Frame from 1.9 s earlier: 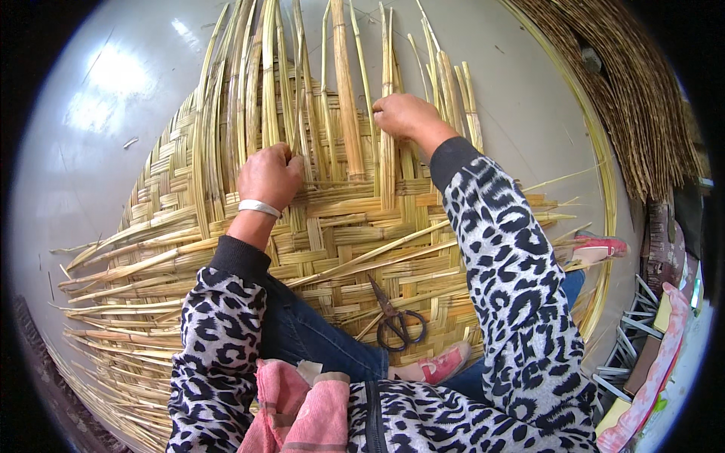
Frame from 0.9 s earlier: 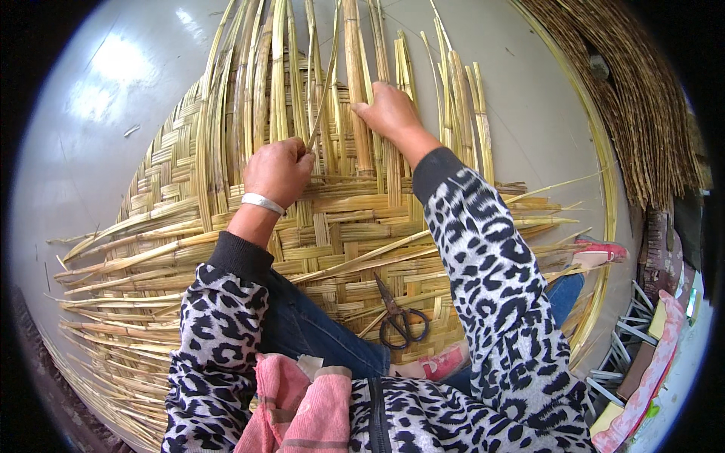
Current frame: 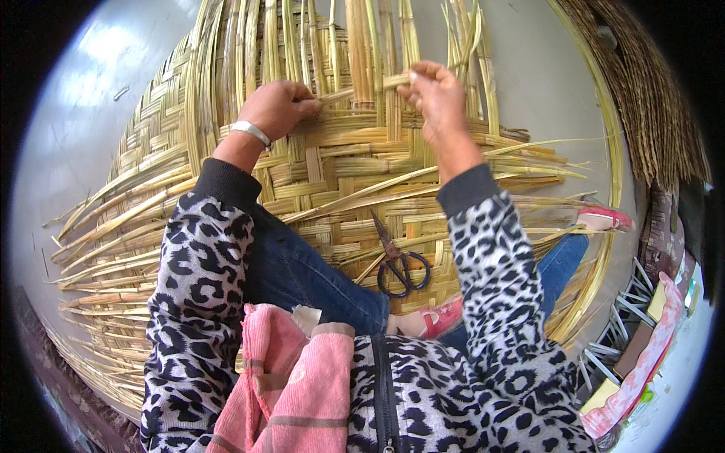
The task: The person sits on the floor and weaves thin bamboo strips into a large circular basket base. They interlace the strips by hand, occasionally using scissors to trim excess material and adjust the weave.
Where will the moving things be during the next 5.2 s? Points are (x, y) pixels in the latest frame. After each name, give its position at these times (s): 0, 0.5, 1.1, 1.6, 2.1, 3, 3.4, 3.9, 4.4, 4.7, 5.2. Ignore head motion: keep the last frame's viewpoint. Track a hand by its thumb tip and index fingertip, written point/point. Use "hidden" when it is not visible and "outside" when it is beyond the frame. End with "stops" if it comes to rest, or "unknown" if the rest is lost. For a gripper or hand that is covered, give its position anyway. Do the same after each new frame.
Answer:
thin yellow bamboo strip: (357, 91) (390, 106) (429, 100) (396, 68) (402, 71) (404, 73) (402, 70) (407, 79) (445, 102) (445, 112) (456, 111)
bunch of yellow-green bamboo strips: (408, 40) (408, 40) (408, 40) (408, 40) (408, 40) (408, 40) (408, 40) (451, 48) (435, 45) stops
left hand: (315, 104)/(307, 101) (317, 111)/(306, 102) (408, 109)/(391, 103) (400, 86)/(383, 89) (403, 88)/(388, 92) (406, 89)/(389, 91) (405, 88)/(389, 90) (402, 94)/(391, 94) (401, 104)/(394, 98) (398, 121)/(399, 107) (392, 125)/(395, 103)
right hand: (410, 75)/(412, 67) (411, 104)/(414, 97) (454, 96)/(449, 93) (447, 87)/(449, 81) (441, 84)/(438, 84) (426, 97)/(430, 99) (410, 74)/(418, 71) (429, 73)/(424, 70) (453, 96)/(453, 94) (458, 110)/(458, 106) (516, 116)/(519, 117)

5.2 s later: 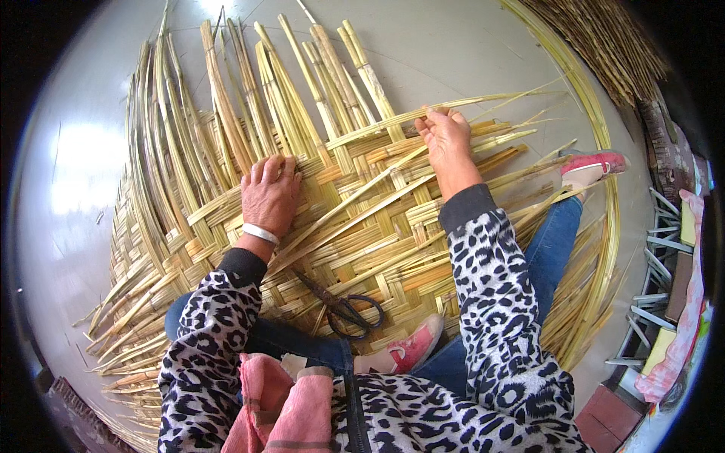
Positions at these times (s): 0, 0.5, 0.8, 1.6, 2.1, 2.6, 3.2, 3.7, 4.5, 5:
thin yellow bamboo strip: (357, 135) (361, 130) (381, 124) (385, 114) (329, 116) (359, 121) (398, 120) (327, 153) stops
short pale bamboo strip: (366, 70) (366, 70) (366, 70) (366, 70) (363, 64) (361, 51) (368, 75) stops
left hand: (297, 178)/(291, 158) (297, 167)/(291, 154) (355, 143)/(349, 131) (356, 130)/(345, 132) (337, 119)/(330, 127) (353, 128)/(348, 127) (348, 151)/(350, 144) (249, 222)/(246, 203) (185, 290)/(183, 282) (161, 246)/(158, 249)
right hand: (426, 106)/(432, 105) (436, 100)/(440, 101) (444, 101)/(444, 102) (472, 75)/(462, 76) (357, 110)/(363, 105) (367, 103)/(366, 99) (411, 110)/(409, 106) (381, 249)/(379, 236) (415, 304)/(417, 287) (551, 332)/(556, 331)

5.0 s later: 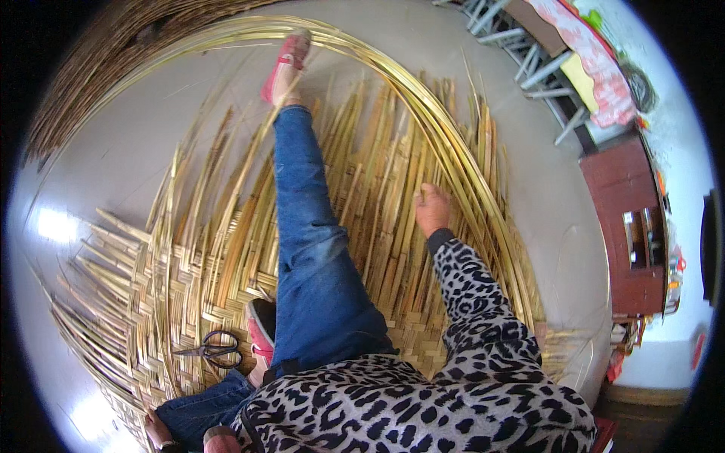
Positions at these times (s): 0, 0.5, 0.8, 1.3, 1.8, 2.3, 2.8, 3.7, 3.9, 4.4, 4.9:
long wide tan bamboo strip: hidden (467, 221) (467, 221) (468, 224) (416, 162) (179, 306) hidden outside outside outside (155, 437)
left hand: (149, 409)/(154, 414) (134, 382)/(138, 390) (132, 377)/(135, 386) (142, 402)/(146, 410) (140, 371)/(143, 373) (200, 195)/(209, 209) (67, 392)/(62, 387) outside outside outside (160, 410)/(160, 416)
right hand: (418, 196)/(424, 189) (474, 237)/(485, 235) (471, 241)/(481, 237) (476, 230)/(475, 233) (424, 205)/(416, 197) (277, 393)/(256, 384) (251, 384)/(230, 359) (249, 360)/(240, 355) (252, 341)/(246, 334) (223, 343)/(226, 336) (154, 382)/(141, 372)

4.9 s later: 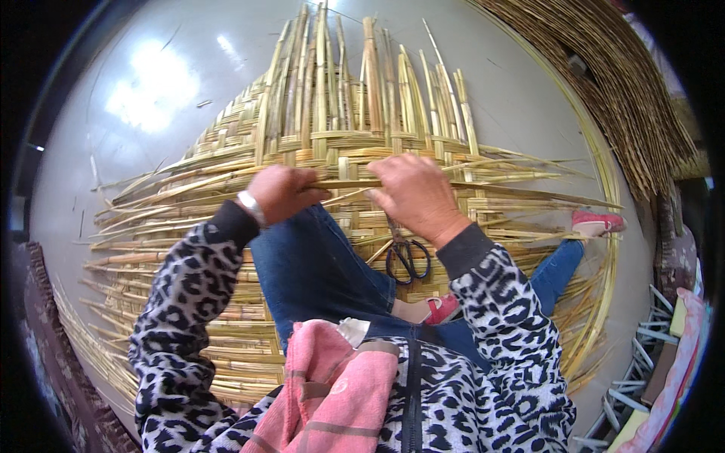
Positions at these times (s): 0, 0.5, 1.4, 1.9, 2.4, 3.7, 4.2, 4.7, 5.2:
long wide tan bamboo strip: (272, 188) (264, 169) (247, 113) (247, 107) (252, 106) (257, 113) (263, 100) (310, 125) (309, 134)
bunch of long bamboo strips: (289, 79) (289, 79) (289, 79) (294, 75) (294, 73) (288, 47) (288, 36) (290, 82) (290, 82)
left hand: (325, 198)/(305, 193) (267, 181)/(251, 179) (250, 115)/(248, 122) (249, 110)/(256, 119) (254, 108)/(258, 116) (262, 106)/(272, 105) (263, 103)/(272, 104) (256, 126)/(249, 134) (245, 143)/(241, 146)
right hand: (378, 195)/(381, 172) (433, 180)/(450, 181) (305, 105)/(306, 102) (297, 100)/(301, 100) (291, 93)/(299, 92) (288, 43)/(285, 47) (294, 22)/(296, 31) (399, 116)/(397, 112) (394, 122)/(393, 118)

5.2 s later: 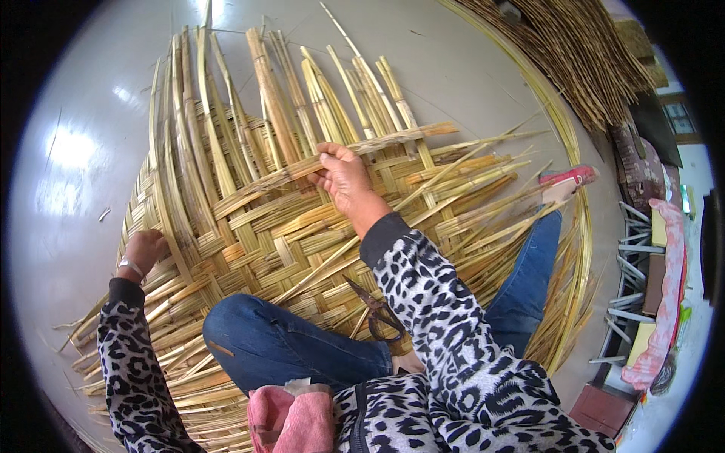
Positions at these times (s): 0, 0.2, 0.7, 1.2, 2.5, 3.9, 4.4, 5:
long wide tan bamboo strip: (224, 206) (221, 207) (227, 213) (235, 209) (222, 170) (263, 200) (256, 203) (256, 203)
wide orange bamboo strip: (272, 102) (272, 102) (272, 102) (272, 102) (278, 112) (265, 118) stops
narrow green bamboo strip: (266, 119) (266, 119) (266, 119) (266, 119) (267, 117) (263, 109) (261, 87) (261, 106)
left hand: (163, 239)/(160, 242) (159, 238)/(159, 245) (164, 244)/(162, 247) (223, 211)/(220, 198) (229, 185)/(223, 200) (275, 157)/(265, 149) (280, 157)/(275, 155) (285, 175)/(282, 167)
right hand: (320, 155)/(317, 149) (322, 154)/(318, 147) (323, 162)/(321, 156) (329, 162)/(322, 151) (258, 103)/(264, 97) (329, 165)/(326, 156) (259, 119)/(260, 120) (261, 149)/(265, 140)

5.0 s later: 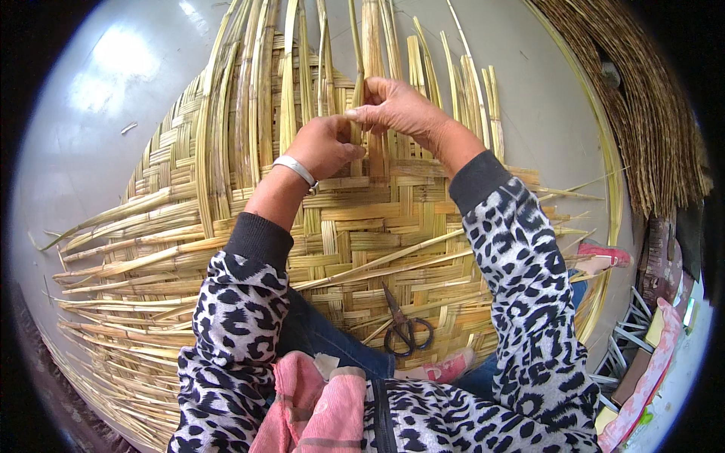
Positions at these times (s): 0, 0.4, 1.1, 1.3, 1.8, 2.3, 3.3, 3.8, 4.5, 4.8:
long wide tan bamboo strip: (312, 172) (312, 172) (312, 172) (312, 172) (312, 172) (312, 172) (413, 149) (405, 136) (400, 129) (416, 138)
bunch of yellow-green bamboo strips: (423, 74) (423, 74) (423, 74) (423, 74) (423, 74) (423, 74) (423, 74) (423, 74) (456, 96) (464, 97)
narrow green bamboo strip: (359, 68) (359, 77) (381, 92) (354, 89) (350, 82) (365, 80) hidden hidden hidden hidden
left hand: (357, 151)/(354, 141) (354, 152)/(343, 141) (360, 161)/(354, 154) (351, 159)/(341, 151) (356, 154)/(336, 152) (379, 156)/(389, 144) (419, 154)/(402, 154) (416, 145)/(398, 147) (408, 145)/(397, 134) (414, 156)/(405, 139)
right hand: (347, 114)/(352, 106) (348, 120)/(354, 102) (373, 100)/(375, 96) (353, 94)/(350, 89) (348, 73)/(353, 66) (449, 179)/(444, 185) (442, 138)/(443, 130) (442, 141)/(447, 122) (428, 126)/(426, 119) (488, 88)/(481, 76)

